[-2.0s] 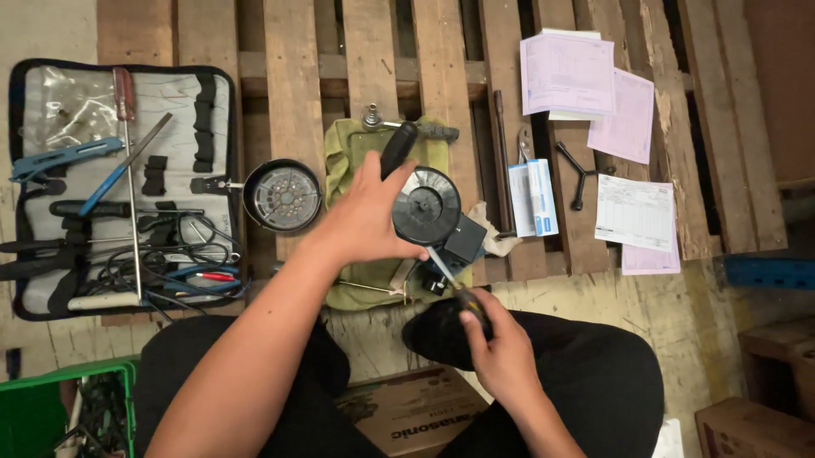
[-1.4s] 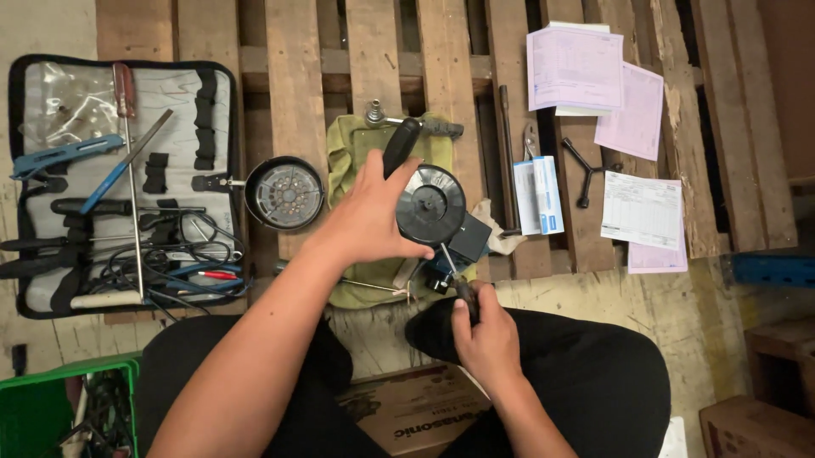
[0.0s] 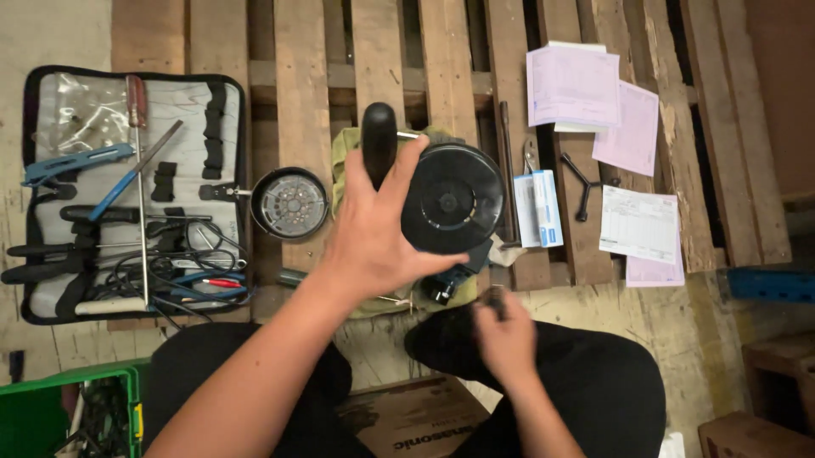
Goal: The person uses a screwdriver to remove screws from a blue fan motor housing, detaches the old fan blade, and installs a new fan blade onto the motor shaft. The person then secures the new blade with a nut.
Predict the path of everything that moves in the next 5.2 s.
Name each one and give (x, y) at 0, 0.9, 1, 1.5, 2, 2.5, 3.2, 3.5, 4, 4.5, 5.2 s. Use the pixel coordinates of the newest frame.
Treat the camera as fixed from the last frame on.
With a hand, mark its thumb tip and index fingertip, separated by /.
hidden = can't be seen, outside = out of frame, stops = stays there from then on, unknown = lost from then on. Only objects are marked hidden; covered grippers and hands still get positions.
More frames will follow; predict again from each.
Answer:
black round fan blade: (450, 200) (460, 166) (459, 164) (436, 157) (438, 169) (445, 169) (463, 172) (448, 177) (439, 182) (446, 190) (451, 222)
flathead screwdriver with black and yellow handle: (494, 300) (552, 157) (546, 156) (528, 131) (515, 148) (521, 149) (555, 144) (543, 148) (526, 153) (518, 153) (551, 162)
screwdriver with thick black handle: (378, 150) (378, 105) (377, 97) (352, 103) (391, 141) (398, 133) (326, 104) (367, 123) (361, 120) (372, 129) (390, 148)
left hand: (464, 264)/(423, 143) (444, 169)/(430, 97) (438, 161)/(428, 93) (394, 146)/(380, 98) (369, 141)/(418, 178) (387, 160)/(419, 198) (377, 162)/(387, 131) (412, 163)/(403, 185) (412, 157)/(386, 193) (429, 181)/(392, 208) (422, 196)/(404, 244)
right hand: (479, 306)/(478, 301) (501, 191)/(502, 157) (491, 207)/(503, 153) (490, 170)/(476, 138) (474, 165)/(472, 156) (489, 164)/(480, 182) (507, 164)/(514, 140) (496, 167)/(501, 146) (481, 177)/(486, 151) (484, 182)/(486, 158) (507, 203)/(503, 183)

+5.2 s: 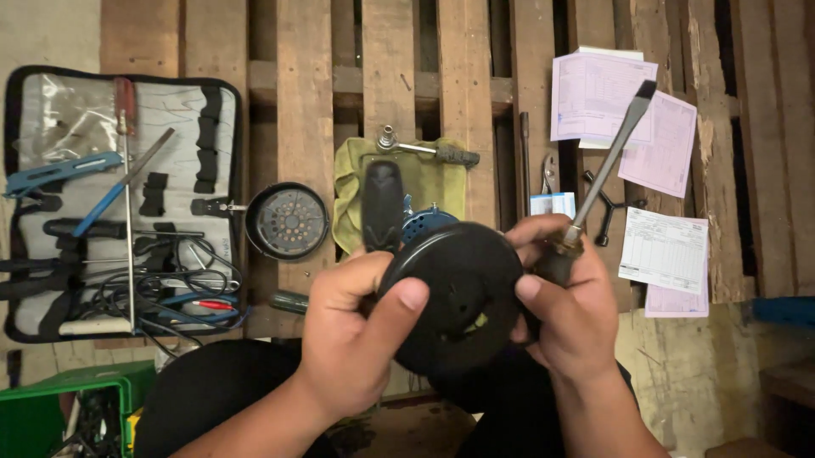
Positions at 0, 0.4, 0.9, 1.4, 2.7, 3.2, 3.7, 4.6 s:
black round fan blade: (452, 298) (453, 308) (460, 308) (398, 236) (399, 225) (413, 188) (350, 153) (391, 214)
flathead screwdriver with black and yellow handle: (576, 229) (541, 220) (540, 217) (532, 249) (536, 227) (533, 199) (485, 209) hidden
screwdriver with thick black handle: (382, 214) (425, 225) (423, 241) (318, 179) (326, 168) (344, 157) (286, 149) (340, 169)
left hand: (417, 280)/(395, 325) (439, 300)/(458, 314) (454, 327)/(427, 350) (358, 253)/(391, 250) (364, 240)/(396, 224) (398, 233)/(380, 226) (346, 181)/(343, 181) (372, 228)/(380, 209)
right hand: (520, 276)/(516, 243) (501, 267)/(493, 242) (502, 272)/(503, 253) (543, 282)/(536, 232) (545, 251)/(537, 214) (520, 227)/(533, 206) (478, 229)/(489, 219) (479, 183)/(489, 174)

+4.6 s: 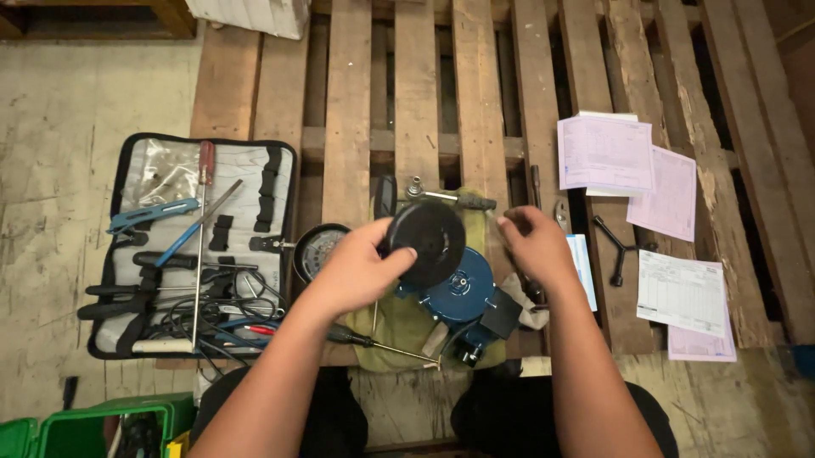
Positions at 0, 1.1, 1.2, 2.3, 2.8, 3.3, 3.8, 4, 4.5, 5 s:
black round fan blade: (425, 243) (425, 255) (425, 258) (296, 223) (312, 227) (336, 233) (365, 240) (365, 243) (362, 248) (394, 243)
screwdriver with thick black handle: (385, 206) (395, 209) (396, 212) hidden hidden hidden (355, 301) (356, 306) (352, 308) (387, 299)
blue and white packet: (581, 267) (602, 242) (606, 257) (540, 228) (556, 238) (533, 236) stops
left hand: (410, 254)/(416, 240) (411, 269)/(416, 254) (408, 268)/(416, 255) (283, 234)/(291, 204) unknown
right hand: (498, 222)/(507, 216) (602, 250)/(585, 246) (620, 247)/(605, 244) (504, 257)/(495, 252) (551, 246)/(542, 257) (606, 240)/(579, 254) (582, 238)/(542, 264) (584, 234)/(561, 257) (592, 228)/(576, 257) (583, 237)/(560, 279)

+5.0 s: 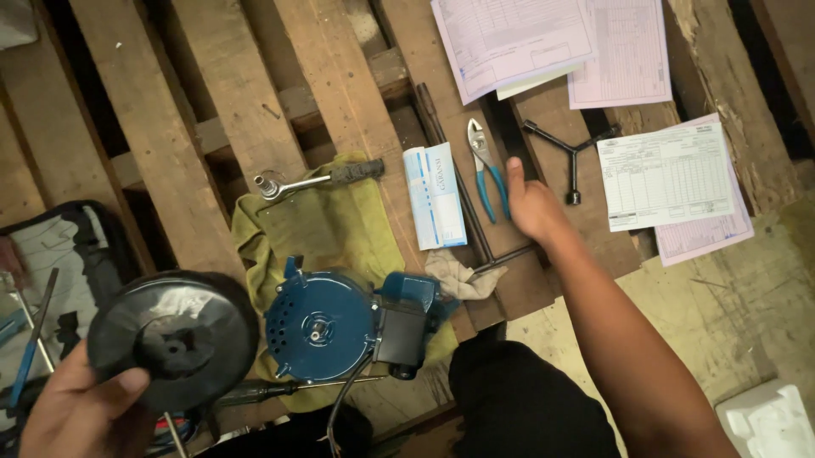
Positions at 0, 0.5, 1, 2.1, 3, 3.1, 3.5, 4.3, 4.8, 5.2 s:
black round fan blade: (172, 340) (181, 339) outside outside outside outside outside (135, 336) (27, 272) (62, 285)
flathead screwdriver with black and yellow handle: hidden hidden (564, 192) (126, 391) (98, 404) (94, 406) (79, 414) stops
screwdriver with thick black handle: (174, 434) (178, 439) (52, 445) outside outside outside outside (100, 302) outside (6, 345)
small white cardboard box: hidden hidden hidden hidden outside outside (303, 283) (321, 361) (336, 307) (342, 311)
left hand: (150, 353)/(143, 307) (146, 366)/(157, 325) outside outside outside outside (44, 396)/(23, 349) (192, 347)/(174, 311) (38, 296)/(25, 282) (49, 310)/(45, 309)
right hand: (510, 159)/(507, 214) (513, 181)/(523, 210) (578, 172)/(577, 179) (166, 430)/(143, 394) unknown

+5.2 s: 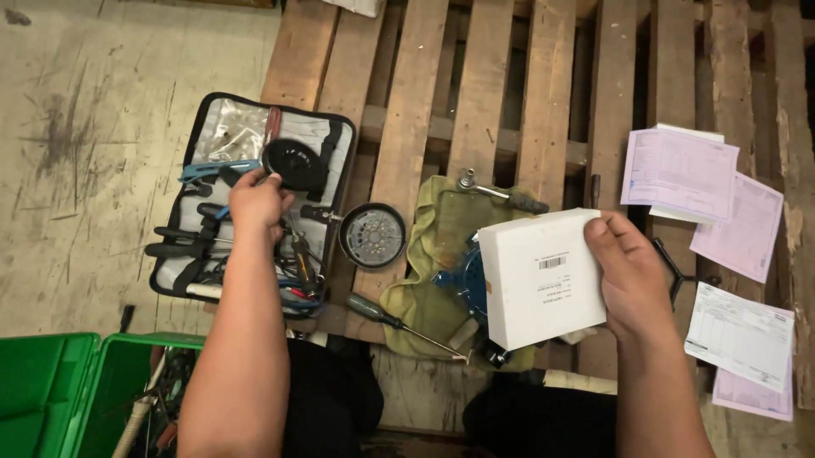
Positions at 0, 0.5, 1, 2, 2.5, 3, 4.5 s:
screwdriver with thick black handle: (234, 179) (435, 177) (462, 186) (515, 205) (515, 209) (523, 213) (534, 229)
small white cardboard box: (542, 279) (523, 275) (504, 293) (494, 286) (492, 296) (478, 305) (475, 315)
left hand: (277, 175)/(264, 172) (441, 208)/(470, 194) (476, 238)/(520, 259) (460, 240)/(521, 238) (459, 260)/(522, 234) (456, 278)/(529, 250) (448, 279)/(534, 252)
right hand: (594, 221)/(580, 226) (582, 222)/(573, 214) (553, 227)/(551, 215) (558, 265)/(539, 247) (579, 282)/(546, 270) (587, 333)/(538, 331) (604, 264)/(587, 261)

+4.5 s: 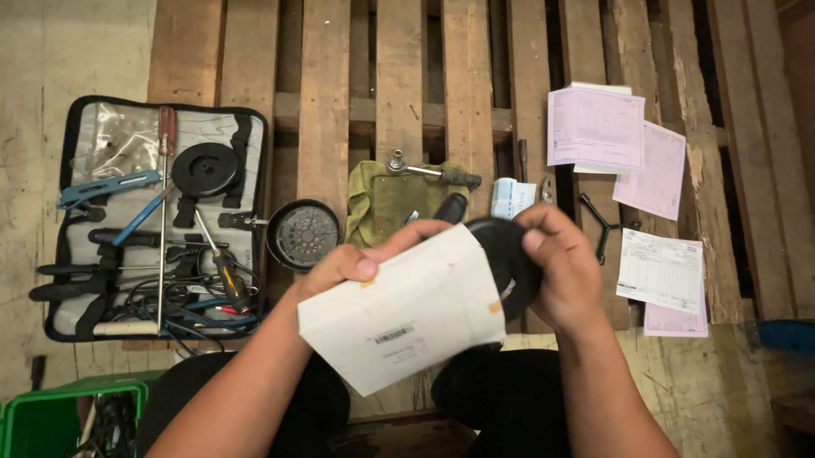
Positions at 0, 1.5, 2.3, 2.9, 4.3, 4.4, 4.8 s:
black round fan blade: (506, 265) (474, 257) (462, 212) (542, 154) (571, 193) (566, 199) (540, 281)
screwdriver with thick black handle: (450, 210) (347, 146) (305, 134) (241, 139) (347, 196) (367, 221) (429, 264)
small white cardboard box: (401, 309) (420, 175) (385, 153) (310, 119) (316, 132) stops
left hand: (364, 279)/(456, 232) (381, 207)/(384, 180) (345, 176)/(349, 164) (291, 138)/(280, 141) (401, 241)/(383, 213) (421, 267)/(400, 233) (504, 340)/(468, 271)
right hand: (528, 232)/(513, 230) (538, 195)/(526, 196) (523, 197)/(528, 179) (567, 193)/(585, 168) (598, 233)/(616, 216) (599, 232)/(614, 216) (579, 284)/(581, 266)

